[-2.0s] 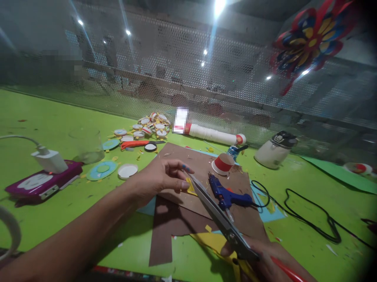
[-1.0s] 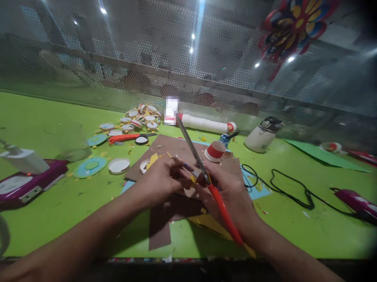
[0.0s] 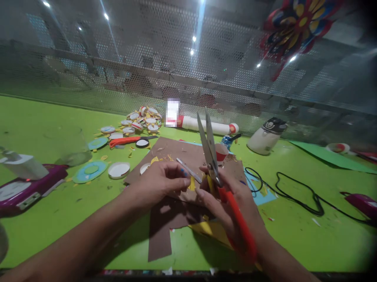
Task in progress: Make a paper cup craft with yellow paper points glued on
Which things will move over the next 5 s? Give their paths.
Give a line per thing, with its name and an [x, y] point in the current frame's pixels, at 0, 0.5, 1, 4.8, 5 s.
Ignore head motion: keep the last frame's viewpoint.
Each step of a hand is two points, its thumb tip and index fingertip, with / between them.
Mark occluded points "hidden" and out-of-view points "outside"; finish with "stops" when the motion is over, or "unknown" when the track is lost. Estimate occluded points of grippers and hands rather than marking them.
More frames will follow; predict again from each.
scissors with red and yellow handles: [217, 180] [212, 183] [212, 183] hidden [247, 195]
small yellow paper piece: [192, 183] [195, 186] [196, 190] [178, 175] [178, 175]
left hand: [195, 182]/[191, 182] [192, 187]/[196, 185] [193, 186]/[194, 183] [184, 170]/[178, 170] [184, 174]/[182, 170]

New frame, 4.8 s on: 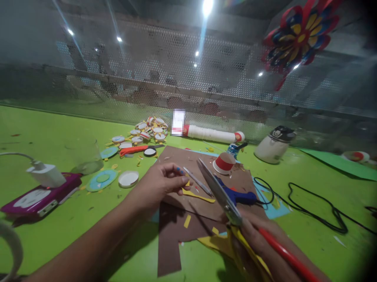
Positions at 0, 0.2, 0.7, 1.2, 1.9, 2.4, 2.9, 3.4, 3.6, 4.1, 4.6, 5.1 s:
scissors with red and yellow handles: hidden [258, 204] [267, 224] stops
small yellow paper piece: [187, 184] [187, 184] [190, 221] [189, 219] [188, 219] [178, 214] [163, 229] [171, 225] [173, 212] hidden hidden hidden
left hand: [193, 179]/[187, 179] [193, 183]/[190, 179] [191, 216]/[189, 218] [189, 223]/[185, 227] [185, 221]/[184, 226] [182, 215]/[178, 223] [172, 215]/[166, 220] [178, 216]/[171, 211] [182, 220]/[175, 209] [170, 214]/[163, 214] [167, 205]/[161, 207] [159, 209]/[153, 216]

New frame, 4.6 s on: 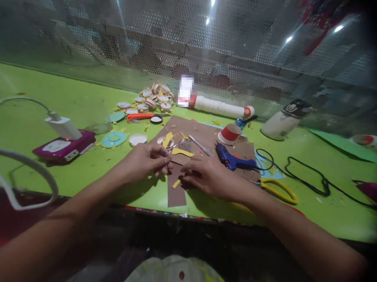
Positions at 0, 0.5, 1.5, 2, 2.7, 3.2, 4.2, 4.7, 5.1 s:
white cup base with yellow paper bird: [167, 142] [167, 142] [164, 142] [166, 143] [167, 144] [164, 146] [201, 155] [194, 138] [192, 134]
left hand: [176, 161]/[170, 163] [169, 162]/[164, 168] [167, 134]/[161, 139] [162, 136]/[157, 141] [161, 136]/[162, 140] [154, 137]/[161, 125] [207, 147]/[213, 146] [200, 135]/[201, 130] [206, 139]/[203, 130]
right hand: [187, 177]/[181, 179] [178, 180]/[179, 184] unknown

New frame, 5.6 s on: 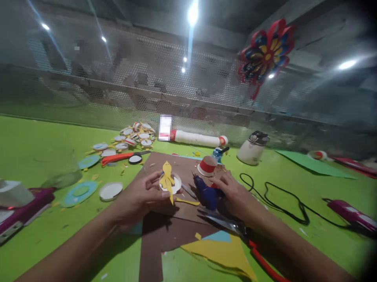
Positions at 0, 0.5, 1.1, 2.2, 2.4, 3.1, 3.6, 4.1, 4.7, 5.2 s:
blue hot glue gun: [209, 193] [231, 167] [210, 190] [209, 191] [208, 192] [210, 193] [210, 194] [209, 195] [219, 194] [219, 192]
left hand: [172, 192]/[173, 172] [170, 189]/[168, 168] [176, 194]/[171, 171] [178, 196]/[173, 174] [178, 195]/[173, 173] [179, 196]/[174, 174] [178, 197]/[175, 175] [179, 195]/[175, 176] [177, 193]/[176, 174] [173, 191]/[175, 174]
right hand: [225, 193]/[208, 180] [227, 186]/[216, 184] [211, 208]/[203, 213] [209, 210]/[207, 218] [209, 209]/[211, 223] [210, 213]/[209, 220] [208, 209]/[210, 217] [208, 208]/[210, 217] [216, 212]/[213, 218] [231, 196]/[220, 189]

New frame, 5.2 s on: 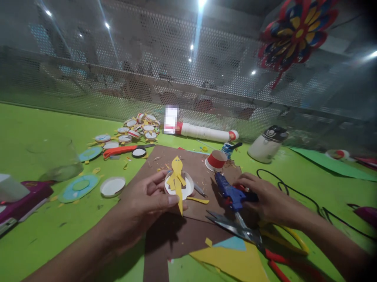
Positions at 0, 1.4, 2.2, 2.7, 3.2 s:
blue hot glue gun: [233, 193] [246, 199] stops
white cup base with yellow paper bird: [178, 185] [176, 195] [177, 199] stops
left hand: [183, 196]/[184, 172] [186, 197]/[183, 181] [184, 204]/[188, 182] stops
right hand: [247, 199]/[234, 190] [183, 195]/[184, 197] [187, 184]/[184, 185] [184, 188]/[180, 188] [186, 189]/[185, 191]

